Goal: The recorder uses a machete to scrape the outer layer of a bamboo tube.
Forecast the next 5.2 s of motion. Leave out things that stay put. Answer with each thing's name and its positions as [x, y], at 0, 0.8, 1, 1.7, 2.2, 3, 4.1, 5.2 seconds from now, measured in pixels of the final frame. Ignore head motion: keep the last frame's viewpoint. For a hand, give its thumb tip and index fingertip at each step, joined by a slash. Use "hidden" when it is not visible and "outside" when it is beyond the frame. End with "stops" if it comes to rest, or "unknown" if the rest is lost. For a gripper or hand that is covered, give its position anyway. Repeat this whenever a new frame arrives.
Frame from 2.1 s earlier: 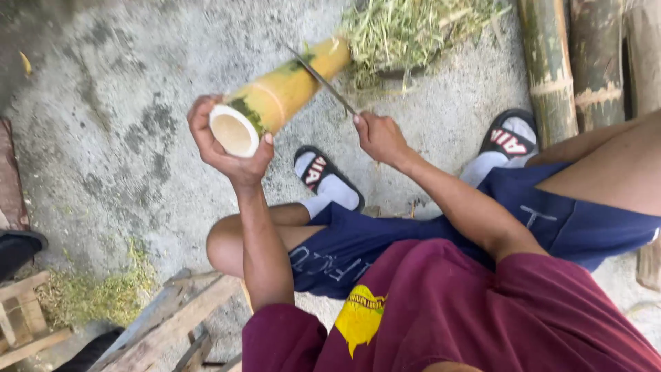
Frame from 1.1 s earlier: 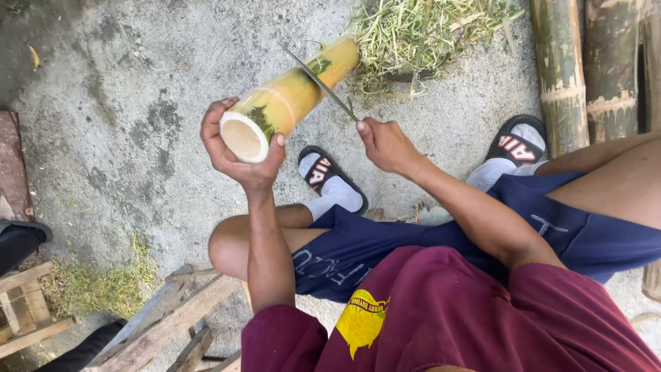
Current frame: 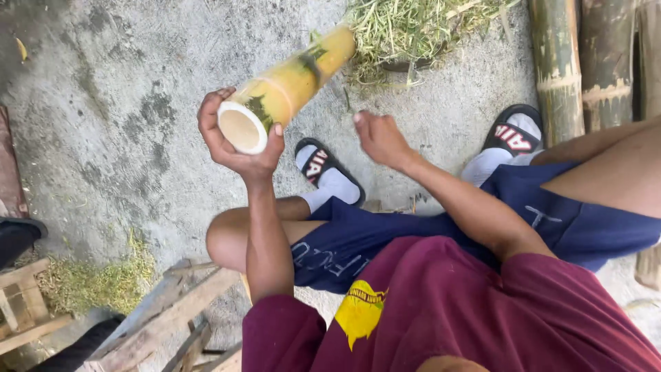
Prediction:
machete: [330, 87] [323, 96] [350, 74] [332, 79] [362, 76] [359, 74] [307, 103] [330, 86]
left hand: [277, 125]/[218, 98] [276, 123]/[218, 97] [274, 123]/[216, 98] [259, 118]/[199, 98] [264, 120]/[206, 97] [263, 122]/[202, 96] [272, 130]/[214, 99] [275, 131]/[216, 100]
right hand: [357, 115]/[364, 131] [357, 120]/[362, 132] [372, 105]/[375, 120] [357, 110]/[361, 119] [375, 102]/[379, 121] [377, 103]/[379, 115] [346, 133]/[352, 140] [351, 119]/[358, 132]

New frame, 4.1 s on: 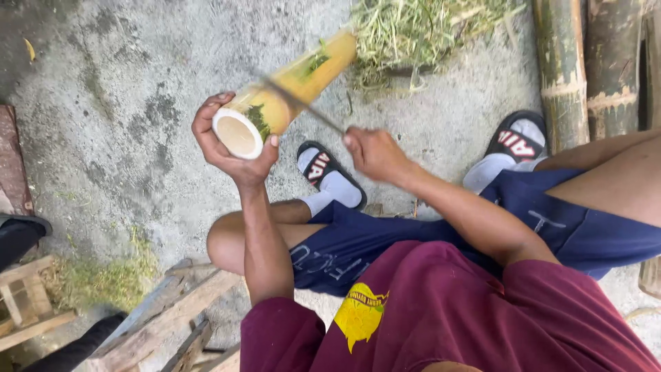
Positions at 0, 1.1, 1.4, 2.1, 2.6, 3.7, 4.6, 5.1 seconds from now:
yellow bamboo tube: [285, 94] [286, 90] [286, 96] [284, 96] [284, 95] [275, 99] [267, 82] [265, 73]
machete: [308, 107] [331, 90] [318, 98] [343, 91] [319, 97] [361, 78] [300, 200] [350, 156]
left hand: [272, 136]/[214, 106] [275, 137]/[216, 106] [276, 136]/[218, 105] [272, 136]/[213, 108] [272, 133]/[213, 106] [265, 134]/[205, 105] [221, 120]/[162, 93] [236, 75]/[156, 71]
right hand: [347, 137]/[352, 145] [351, 124]/[359, 137] [352, 129]/[358, 139] [362, 110]/[369, 128] [352, 128]/[360, 138] [379, 109]/[385, 125] outside/[351, 299] [389, 283]/[363, 217]

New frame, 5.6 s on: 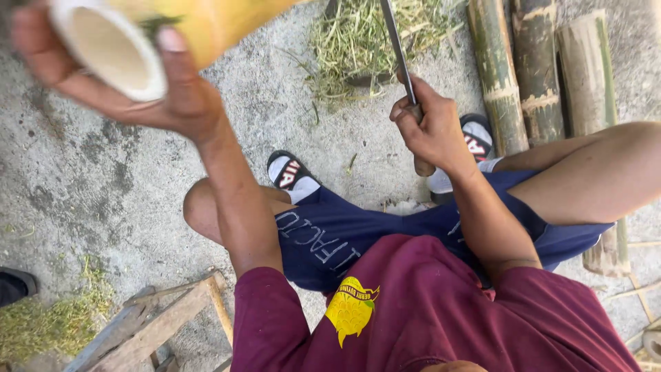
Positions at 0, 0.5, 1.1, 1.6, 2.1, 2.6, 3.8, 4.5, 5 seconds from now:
yellow bamboo tube: [196, 26] [284, 20] [278, 53] [275, 53] [268, 56] [265, 52] [255, 55] [260, 60] [260, 55]
machete: [400, 57] [361, 44] [315, 75] [306, 83] [331, 57] [290, 88] [341, 52] [341, 55] [284, 94]
left hand: [169, 39]/[36, 31] [259, 53]/[152, 8] [241, 101]/[146, 78] [244, 105]/[148, 80] [218, 104]/[130, 79] [222, 104]/[131, 82] [200, 102]/[114, 86] [211, 113]/[125, 90] [210, 111]/[122, 86]
right hand: [403, 115]/[400, 74] [385, 106]/[382, 82] [352, 117]/[355, 127] [346, 126]/[350, 134] [353, 103]/[357, 116] [338, 127]/[343, 135] [358, 90]/[361, 103] [359, 95]/[362, 108] [338, 126]/[344, 133]

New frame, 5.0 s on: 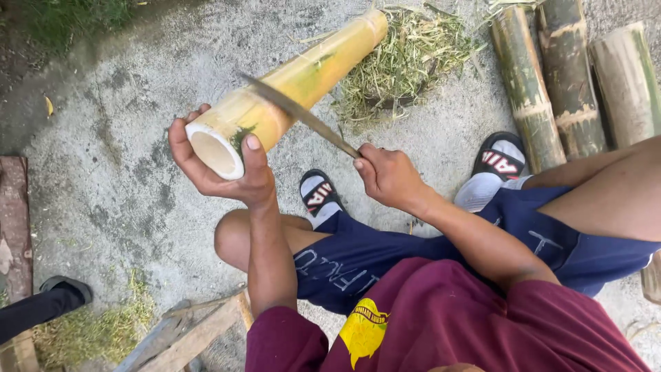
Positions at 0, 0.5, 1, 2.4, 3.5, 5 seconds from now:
machete: [311, 121] [352, 79] [343, 103] [360, 85] [366, 88] [353, 92]
left hand: [246, 140]/[177, 122] [243, 136]/[174, 118] [244, 140]/[175, 121] [242, 143]/[175, 121] [256, 152]/[190, 125] [252, 149]/[184, 120]
right hand: [360, 149]/[367, 155] [375, 127]/[379, 134] [371, 141]/[376, 150] [381, 124]/[386, 138] [386, 122]/[391, 137] [380, 135]/[385, 146]

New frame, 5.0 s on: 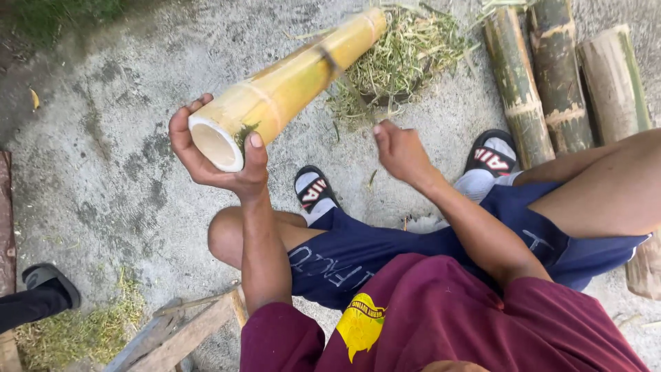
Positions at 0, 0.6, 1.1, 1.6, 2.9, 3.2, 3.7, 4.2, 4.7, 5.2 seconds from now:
machete: [349, 88] [354, 82] [364, 77] [313, 114] [345, 96] [314, 119] [358, 84] [362, 82] [323, 112] [347, 94]
left hand: [251, 140]/[182, 110] [252, 142]/[182, 111] [250, 140]/[181, 109] [250, 145]/[182, 112] [253, 150]/[188, 112] [257, 151]/[192, 111] [252, 148]/[191, 110] [257, 152]/[194, 110] [259, 155]/[197, 112] [263, 155]/[201, 113]
right hand: [376, 130]/[381, 142] [378, 130]/[382, 135] [383, 116]/[387, 128] [362, 141]/[368, 148] [372, 131]/[376, 140] [364, 150]/[369, 154] [379, 127]/[384, 133] [384, 120]/[388, 131] [370, 141]/[378, 150] [377, 128]/[380, 136]

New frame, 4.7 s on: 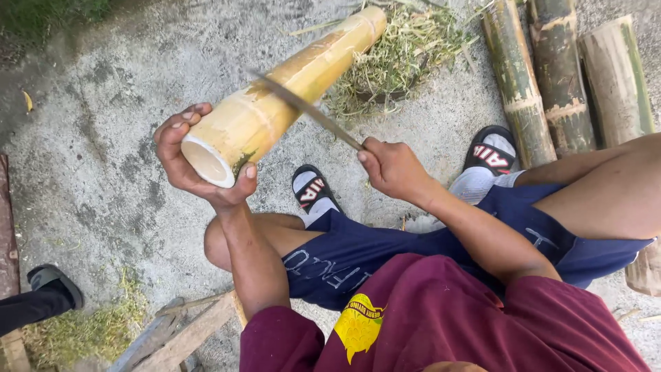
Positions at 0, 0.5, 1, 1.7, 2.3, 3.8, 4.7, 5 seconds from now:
yellow bamboo tube: [284, 95] [286, 95] [283, 93] [283, 94] [279, 92] [255, 98] [280, 118] [279, 114]
machete: [317, 116] [341, 96] [369, 77] [336, 95] [389, 71] [320, 108] [323, 121] [314, 128]
left hand: [248, 168]/[183, 125] [252, 168]/[187, 127] [239, 159]/[172, 120] [245, 166]/[179, 124] [240, 165]/[171, 125] [228, 104]/[173, 92] [288, 164]/[221, 137] [292, 157]/[225, 133]
right hand: [365, 145]/[374, 153] [373, 131]/[376, 138] [387, 113]/[391, 128] [371, 129]/[377, 137] [405, 100]/[408, 120] [354, 144]/[357, 149] [348, 144]/[356, 157] [345, 153]/[350, 163]

